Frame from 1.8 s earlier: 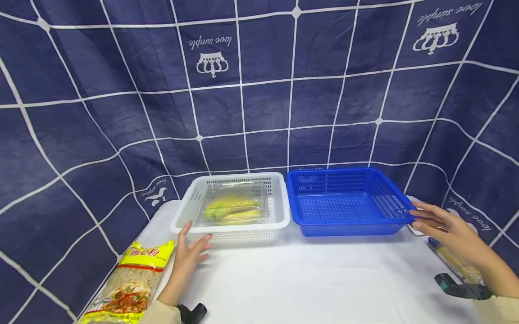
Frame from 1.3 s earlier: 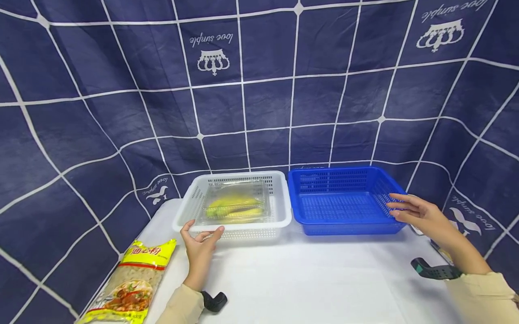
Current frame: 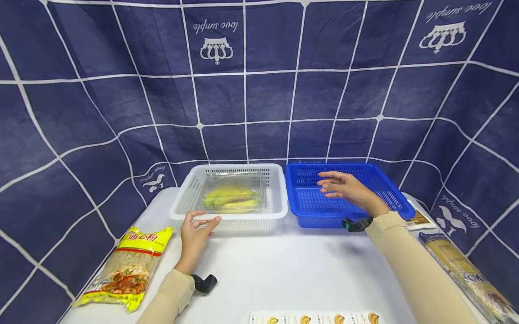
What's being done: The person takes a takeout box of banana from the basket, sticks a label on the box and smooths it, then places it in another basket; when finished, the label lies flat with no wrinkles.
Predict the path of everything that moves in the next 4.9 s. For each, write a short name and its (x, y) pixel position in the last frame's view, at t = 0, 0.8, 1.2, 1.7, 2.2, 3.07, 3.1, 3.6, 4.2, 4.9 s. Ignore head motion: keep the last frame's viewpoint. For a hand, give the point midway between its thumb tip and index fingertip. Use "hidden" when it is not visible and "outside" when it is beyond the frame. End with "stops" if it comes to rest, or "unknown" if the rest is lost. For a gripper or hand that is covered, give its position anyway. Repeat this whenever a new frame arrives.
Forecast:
clear plastic takeout box of bananas: (233, 193) (233, 193) (233, 193) (233, 193) (233, 193) (231, 191) (231, 191) (228, 189) (228, 188) (241, 178)
right hand: (321, 182) (292, 174) (279, 170) (261, 169) (254, 175) (249, 176) (249, 176) (243, 178) (247, 180) (268, 170)

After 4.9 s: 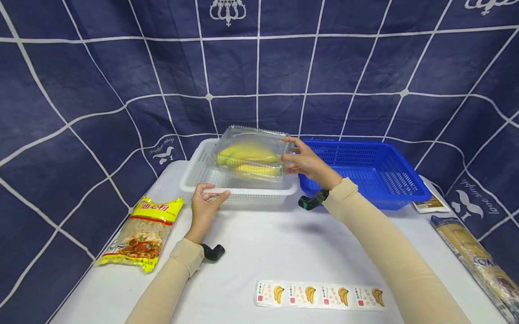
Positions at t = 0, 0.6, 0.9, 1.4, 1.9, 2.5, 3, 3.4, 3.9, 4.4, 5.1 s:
clear plastic takeout box of bananas: (251, 156) (267, 159) (274, 168) (289, 189) (308, 216) (318, 239) (323, 233) (322, 230) stops
left hand: (217, 191) (217, 190) (217, 191) (217, 191) (217, 190) (217, 189) (217, 189) (217, 188) (219, 191) (239, 231) (254, 284)
right hand: (280, 149) (302, 151) (309, 159) (327, 181) (346, 206) (356, 232) (357, 227) (355, 223) (357, 216) (377, 221) (347, 255)

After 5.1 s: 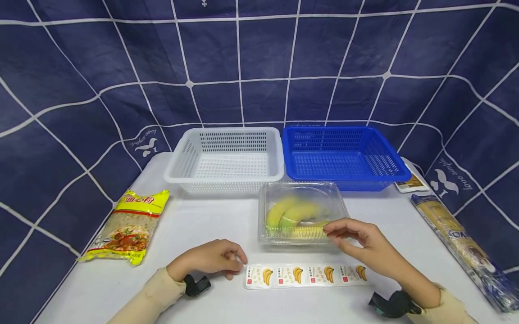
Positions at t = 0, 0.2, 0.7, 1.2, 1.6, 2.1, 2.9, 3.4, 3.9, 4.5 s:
white banana label sticker: (260, 276) (260, 276) (260, 276) (260, 276) (258, 278) (261, 275) (261, 276) (277, 270) (281, 260) (293, 222)
left hand: (240, 271) (241, 277) (241, 284) (243, 282) (249, 278) (255, 279) (248, 279) (240, 279) (241, 264) (248, 225)
right hand: (328, 238) (315, 255) (283, 288) (266, 286) (258, 286) (258, 285) (265, 281) (285, 272) (292, 261) (305, 226)

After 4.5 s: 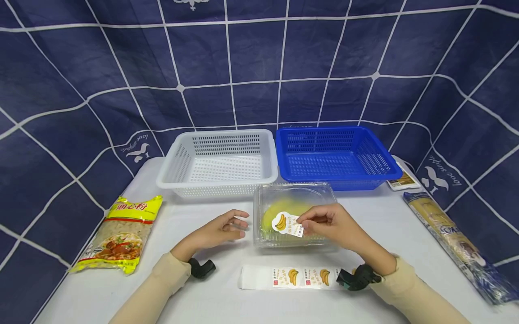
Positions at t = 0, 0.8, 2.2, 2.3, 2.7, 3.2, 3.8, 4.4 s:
white banana label sticker: (288, 224) (308, 187) (298, 201) stops
left hand: (243, 228) (253, 199) (261, 204) stops
right hand: (300, 227) (308, 192) (297, 196) (297, 196) (297, 197) (296, 197) (295, 203) (295, 203)

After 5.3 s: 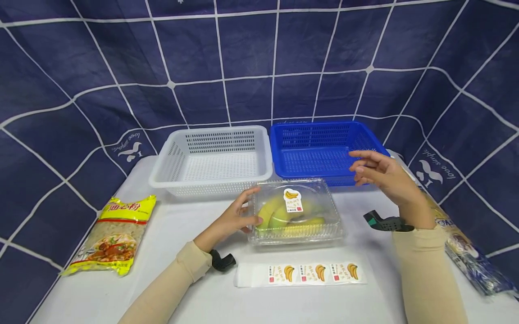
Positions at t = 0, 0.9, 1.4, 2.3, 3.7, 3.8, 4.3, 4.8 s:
clear plastic takeout box of bananas: (294, 212) (294, 215) (295, 219) (306, 200) (324, 137) (324, 136) (324, 138) (325, 146)
white banana label sticker: (293, 201) (293, 203) (294, 207) (303, 186) (320, 122) (322, 122) (325, 126) (325, 134)
left hand: (257, 205) (256, 212) (256, 214) (257, 193) (283, 127) (285, 126) (296, 126) (300, 132)
right hand: (353, 163) (403, 161) (391, 163) stops

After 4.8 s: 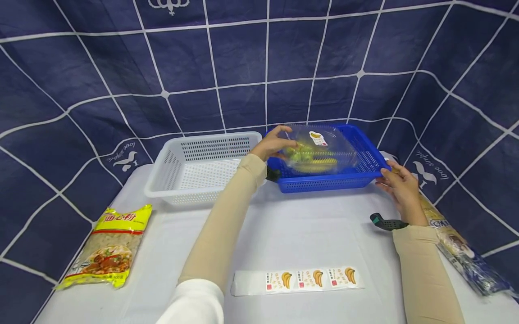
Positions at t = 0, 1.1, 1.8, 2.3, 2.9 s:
left hand: (293, 137) (297, 142) (298, 145) stops

